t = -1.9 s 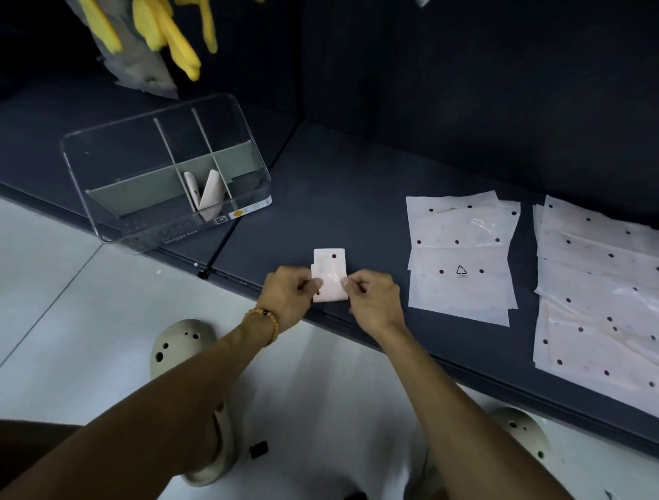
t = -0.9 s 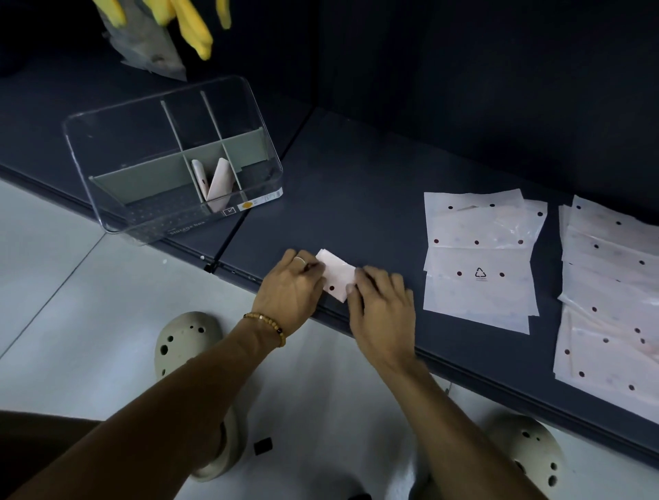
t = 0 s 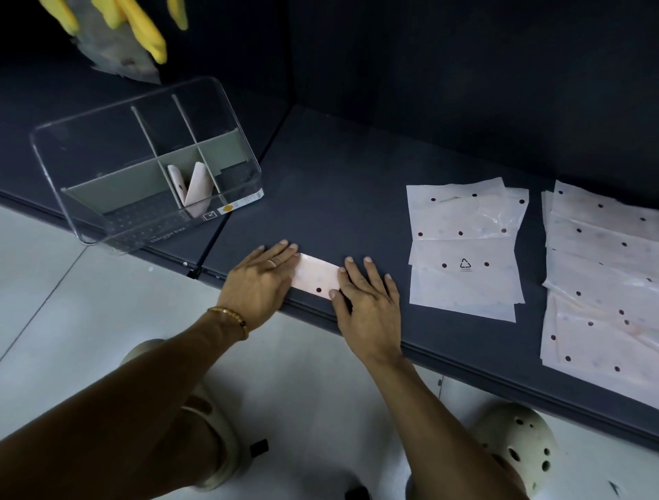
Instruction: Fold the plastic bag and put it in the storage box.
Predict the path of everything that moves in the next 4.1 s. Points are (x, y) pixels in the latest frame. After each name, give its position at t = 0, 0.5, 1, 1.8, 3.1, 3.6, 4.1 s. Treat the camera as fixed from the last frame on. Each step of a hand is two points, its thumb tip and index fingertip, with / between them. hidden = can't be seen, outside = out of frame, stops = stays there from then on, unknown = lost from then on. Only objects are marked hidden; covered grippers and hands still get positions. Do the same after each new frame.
pink polka-dot plastic bag: (317, 276) (318, 280) (245, 197) (206, 181) (201, 201) stops
pink polka-dot plastic bag: (464, 256) (464, 256) (464, 256) (464, 256) (464, 256) (459, 257) (352, 263)
left hand: (290, 272)/(297, 249) (310, 265)/(309, 258) (196, 176)/(189, 176) (180, 205)/(184, 214) (360, 253)/(365, 244) (432, 279)/(435, 273) (308, 271)/(313, 275)
right hand: (335, 290)/(341, 271) (332, 290)/(339, 266) (266, 207)/(261, 210) (232, 181)/(231, 193) (446, 266)/(458, 258) (468, 304)/(468, 308) (369, 313)/(362, 265)

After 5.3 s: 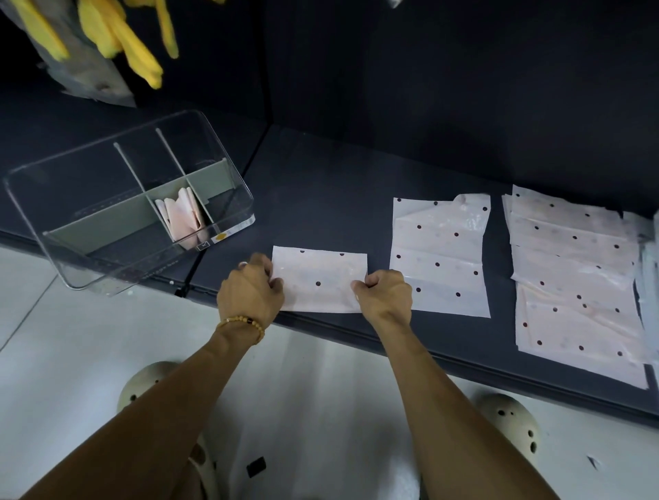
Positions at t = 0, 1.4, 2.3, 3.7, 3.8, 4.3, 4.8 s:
left hand: (276, 277)/(266, 266) (313, 303)/(316, 278) (293, 279)/(302, 274) (275, 292)/(281, 267) (273, 294)/(282, 265) (278, 283)/(283, 264) (285, 322)/(296, 304)
right hand: (358, 280)/(361, 292) (355, 318)/(352, 316) (355, 282)/(352, 283) (334, 268)/(338, 252) (285, 284)/(290, 260) (346, 293)/(358, 256) (339, 326)/(329, 300)

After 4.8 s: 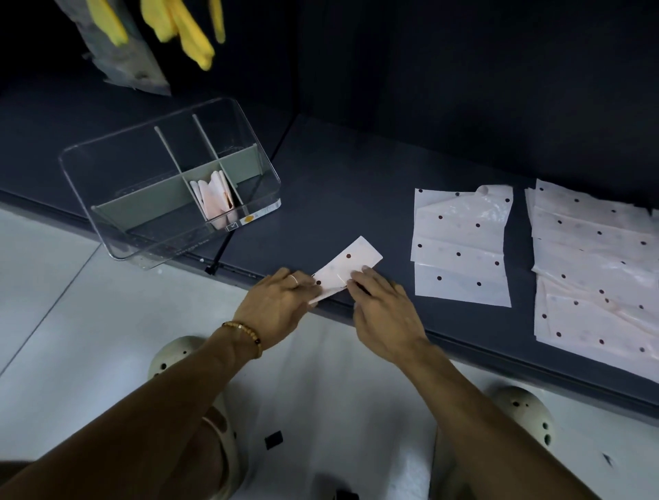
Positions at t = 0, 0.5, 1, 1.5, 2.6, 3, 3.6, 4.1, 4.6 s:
pink polka-dot plastic bag: (338, 272) (336, 264) (338, 263) (345, 264) (356, 264) (360, 266) (328, 255) (261, 210) (228, 173)
left hand: (308, 302)/(319, 285) (330, 270)/(324, 279) (329, 258)/(320, 270) (333, 261)/(344, 243) (333, 262)/(343, 240) (351, 252)/(356, 231) (330, 248)/(325, 243) (226, 190)/(219, 195) (204, 195)/(199, 187)
right hand: (359, 308)/(350, 284) (344, 290)/(339, 280) (352, 270)/(348, 273) (363, 268)/(356, 264) (372, 280)/(378, 262) (372, 280)/(377, 264) (341, 248)/(333, 248) (284, 210)/(274, 212) (249, 181)/(241, 181)

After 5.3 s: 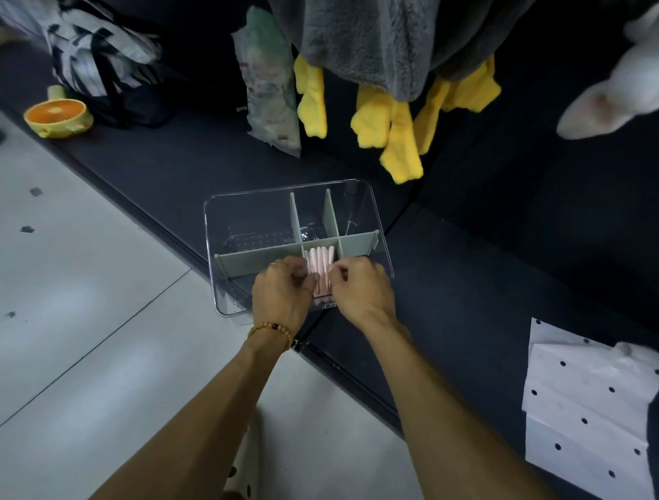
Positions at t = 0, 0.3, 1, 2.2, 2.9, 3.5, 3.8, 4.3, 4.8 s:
pink polka-dot plastic bag: (328, 270) (338, 260) hidden hidden hidden hidden hidden hidden hidden
pink polka-dot plastic bag: (589, 410) (589, 410) (583, 407) (552, 410) (618, 423) (488, 407) (467, 368) (433, 363) (431, 372)
pink polka-dot plastic bag: hidden hidden hidden hidden outside (609, 459) stops
left hand: (315, 272)/(310, 266) (337, 274)/(346, 268) (563, 455)/(564, 403) (549, 454)/(536, 407) (594, 408)/(603, 439) (461, 410)/(459, 389) (413, 351)/(406, 361) (393, 380)/(396, 364) (392, 359)/(375, 379)
right hand: (335, 265)/(328, 277) (424, 276)/(416, 269) (603, 486)/(619, 466) outside outside (522, 452)/(517, 462) (526, 398)/(526, 392) (477, 389)/(471, 380) (479, 394)/(478, 409)

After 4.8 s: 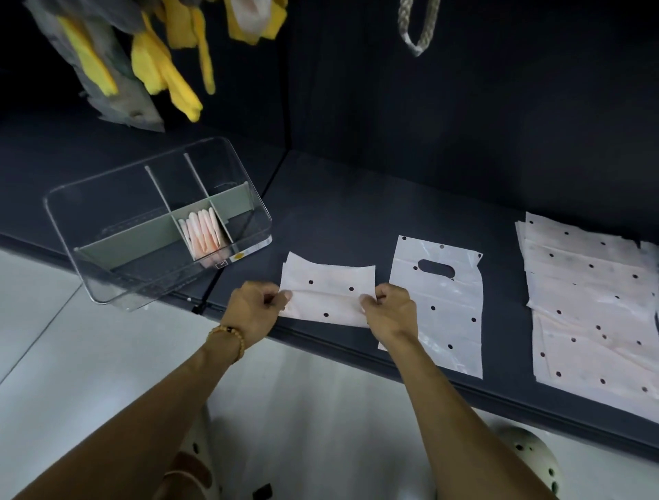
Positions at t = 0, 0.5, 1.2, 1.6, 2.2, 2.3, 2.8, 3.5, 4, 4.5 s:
pink polka-dot plastic bag: (327, 293) (327, 297) (329, 296) (329, 299) (329, 292) (329, 290) (326, 300) (321, 298) (324, 300) (326, 311)
left hand: (287, 291)/(274, 313) (291, 304)/(279, 302) (310, 318)/(315, 290) (310, 316)/(315, 290) (303, 312)/(319, 295) (303, 309)/(317, 294) (290, 291)/(275, 306) (280, 309)/(300, 282) (287, 307)/(300, 277) (291, 354)/(307, 321)
right hand: (368, 296)/(369, 308) (364, 289)/(373, 294) (319, 318)/(320, 288) (379, 325)/(374, 299) (349, 323)/(359, 315) (361, 311)/(362, 310) (364, 289)/(367, 293) (357, 294)/(351, 281) (347, 327)/(357, 286) (342, 346)/(342, 321)

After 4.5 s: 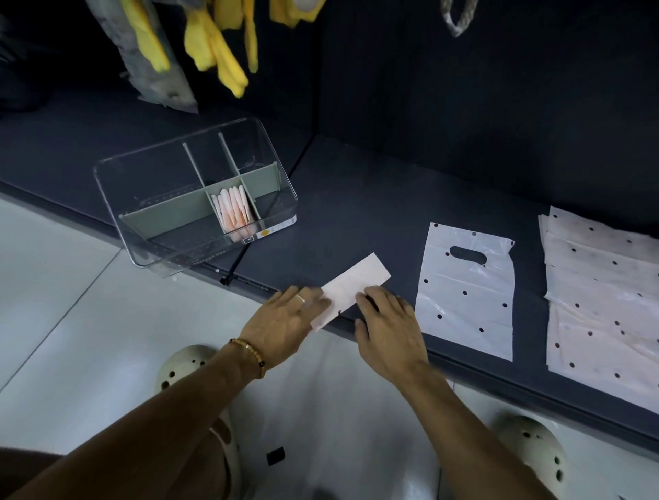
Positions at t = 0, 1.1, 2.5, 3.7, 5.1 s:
pink polka-dot plastic bag: (345, 290) (351, 284) (363, 289) (269, 191) (255, 200)
left hand: (310, 327)/(326, 298) (341, 286)/(345, 269) (354, 276)/(364, 256) (235, 215)/(221, 202) (324, 232)/(330, 226)
right hand: (358, 323)/(360, 300) (361, 283)/(359, 289) (354, 320)/(375, 288) (285, 208)/(283, 206) (404, 237)/(404, 232)

